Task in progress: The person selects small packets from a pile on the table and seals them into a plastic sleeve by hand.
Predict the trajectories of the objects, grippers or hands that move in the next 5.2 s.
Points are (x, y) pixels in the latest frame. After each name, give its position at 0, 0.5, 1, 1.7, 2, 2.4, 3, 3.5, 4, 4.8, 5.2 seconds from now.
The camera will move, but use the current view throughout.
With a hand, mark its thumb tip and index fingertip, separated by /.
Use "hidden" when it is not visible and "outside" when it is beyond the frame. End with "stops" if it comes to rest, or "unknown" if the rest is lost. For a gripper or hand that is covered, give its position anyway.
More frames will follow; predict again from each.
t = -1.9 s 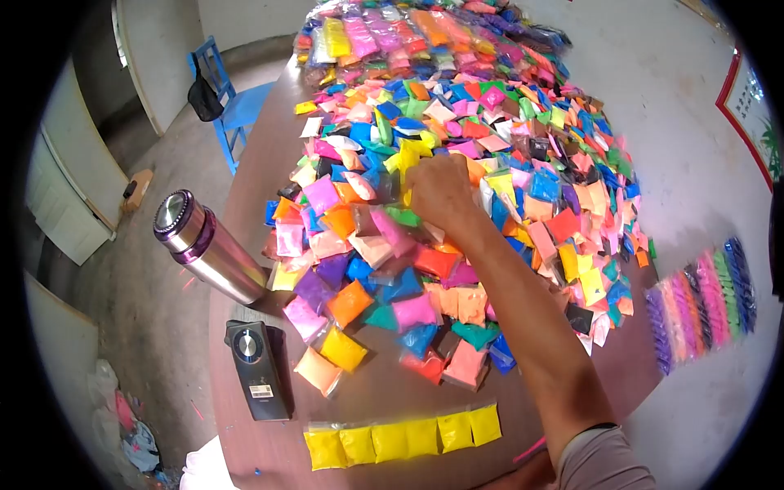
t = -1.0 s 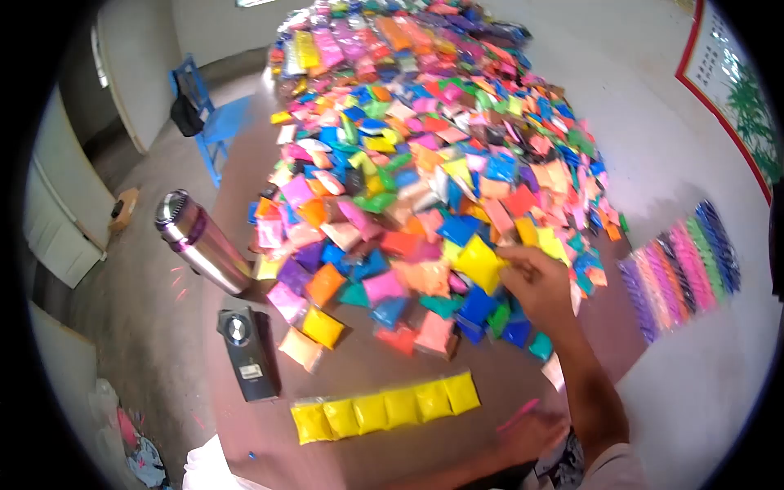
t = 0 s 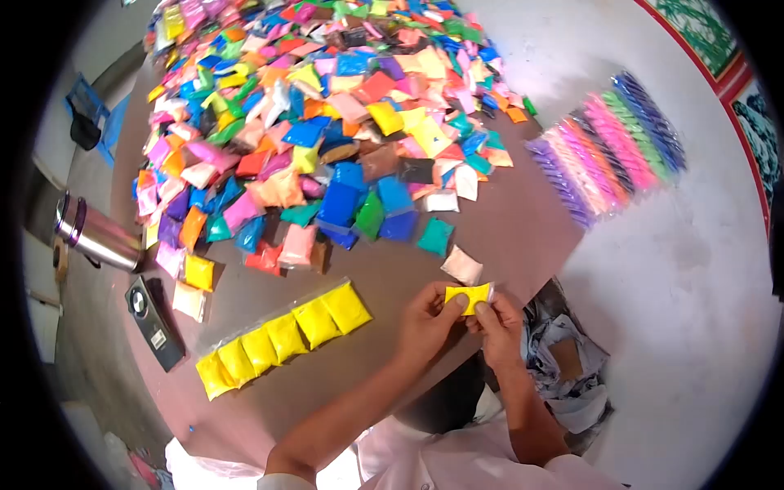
yellow clay packet: (468, 298) (460, 307) (465, 329) (467, 316) (471, 321) (472, 315) (475, 307) (476, 315) (469, 322) (476, 328) (463, 344)
left hand: (464, 298)/(463, 292) (467, 306)/(467, 301) (468, 306)/(469, 304) (467, 309)/(465, 303) (469, 309)/(465, 302) (470, 311)/(465, 307) (473, 313)/(471, 308) (468, 309)/(466, 305) (471, 306)/(466, 302) (476, 308)/(468, 307) (456, 332)/(456, 334)
right hand: (477, 306)/(472, 296) (472, 309)/(468, 306) (471, 313)/(465, 314) (483, 306)/(472, 308) (484, 309)/(474, 308) (487, 305)/(476, 303) (490, 304)/(481, 303) (484, 309)/(476, 302) (483, 308)/(476, 301) (490, 316)/(486, 307) (491, 345)/(483, 338)

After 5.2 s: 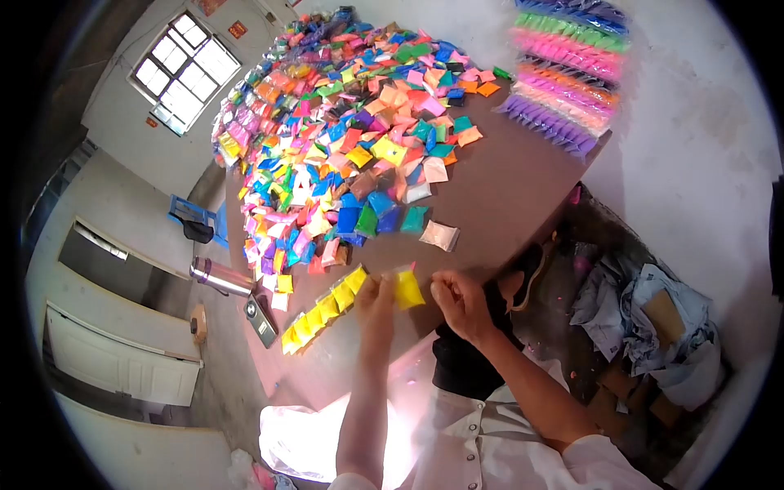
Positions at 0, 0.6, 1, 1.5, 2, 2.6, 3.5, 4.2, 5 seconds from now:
yellow clay packet: (408, 288) (407, 372) (412, 378) (414, 383) (414, 369) (421, 373) (420, 366) (421, 369) (422, 376)
left hand: (392, 276)/(401, 281) (395, 363)/(399, 364) (399, 369)/(402, 369) (401, 368)/(404, 371) (398, 368)/(403, 372) (416, 373)/(418, 378) (419, 371)/(428, 375) (416, 369)/(423, 366) (409, 371)/(415, 372)
right hand: (436, 288)/(435, 283) (411, 374)/(413, 370) (414, 379)/(415, 372) (416, 385)/(422, 379) (419, 376)/(422, 375) (426, 360)/(426, 360) stops

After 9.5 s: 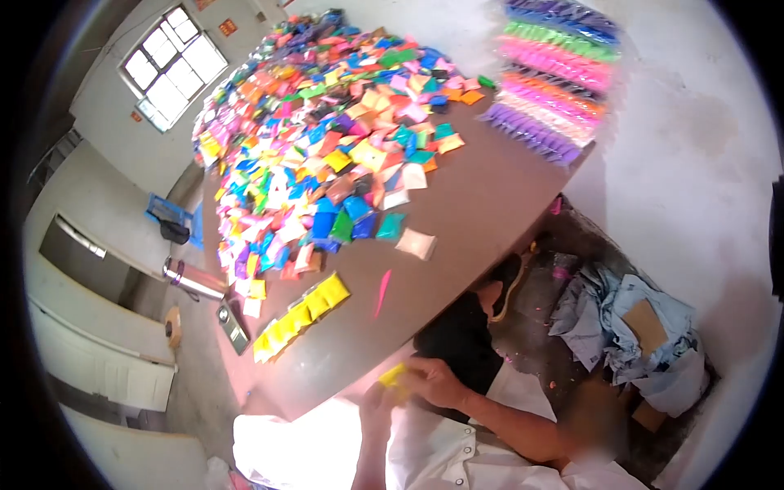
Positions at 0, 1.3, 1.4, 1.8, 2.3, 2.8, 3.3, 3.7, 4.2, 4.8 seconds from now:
left hand: (391, 387)/(397, 386) (389, 389)/(393, 387) (390, 389)/(393, 390) (387, 389)/(384, 399) (384, 386)/(387, 389) (388, 391)/(389, 388) (392, 389)/(394, 385) (395, 390)/(399, 386) (392, 391)/(395, 389) (387, 392)/(388, 395)

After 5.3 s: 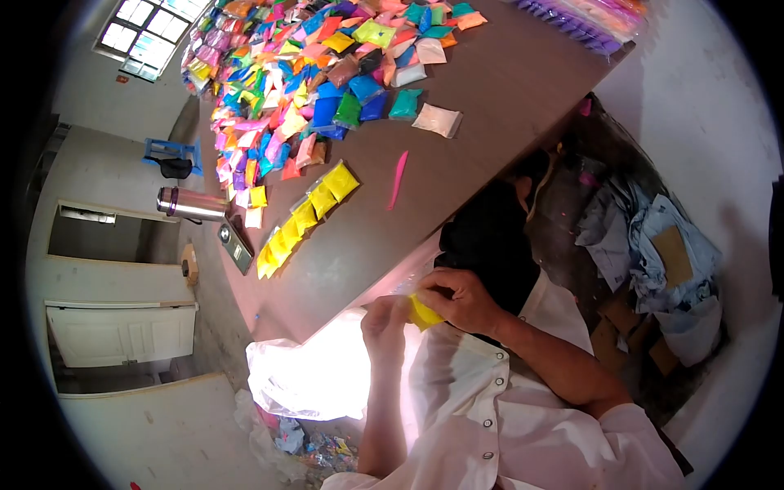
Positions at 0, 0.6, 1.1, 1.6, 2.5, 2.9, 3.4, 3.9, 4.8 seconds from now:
yellow clay packet: (423, 311) (354, 276) (359, 273) (362, 274) (278, 242) (274, 247) stops
left hand: (401, 301)/(406, 302) (328, 271)/(319, 264) (386, 287)/(353, 259) (369, 289)/(350, 262) (281, 252)/(272, 231) (280, 254)/(262, 232) (366, 219)/(358, 217) (455, 210)/(428, 221) (468, 213)/(448, 217)
right hand: (424, 297)/(420, 292) (422, 284)/(419, 282) (421, 284)/(415, 280) (420, 287)/(414, 281) (417, 282)/(411, 278) (419, 285)/(413, 279) (413, 287)/(408, 282) (408, 296)/(406, 291) (379, 311)/(373, 293)

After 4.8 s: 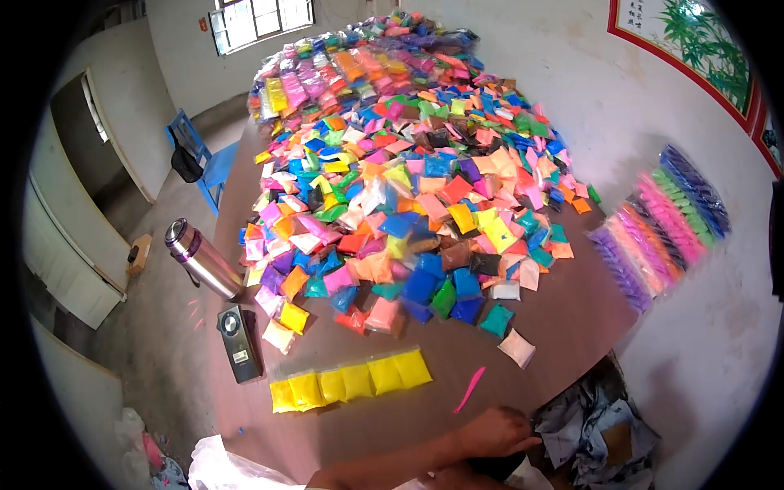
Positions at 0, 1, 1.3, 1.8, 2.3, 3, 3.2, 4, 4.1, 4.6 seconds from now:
yellow clay packet: (336, 167) (336, 167) (333, 166) (336, 149) (499, 299) (519, 397) (518, 392) (517, 395) (516, 395) (523, 391)
left hand: (537, 439)/(515, 437) (518, 421)/(512, 417) (500, 405)/(497, 404) (503, 391)/(502, 392) (513, 381)/(516, 387) (512, 382)/(509, 385) (522, 392)/(518, 389) (522, 397)/(517, 395) (520, 396)/(516, 393) (528, 406)/(522, 395)
right hand: (418, 487)/(406, 468) (349, 204)/(348, 192) (327, 180)/(334, 178) (326, 165)/(334, 152) (503, 293)/(503, 274) (531, 380)/(522, 380) (534, 381)/(528, 378) (532, 383)/(526, 381) (530, 383)/(525, 381) (536, 383)/(533, 382)

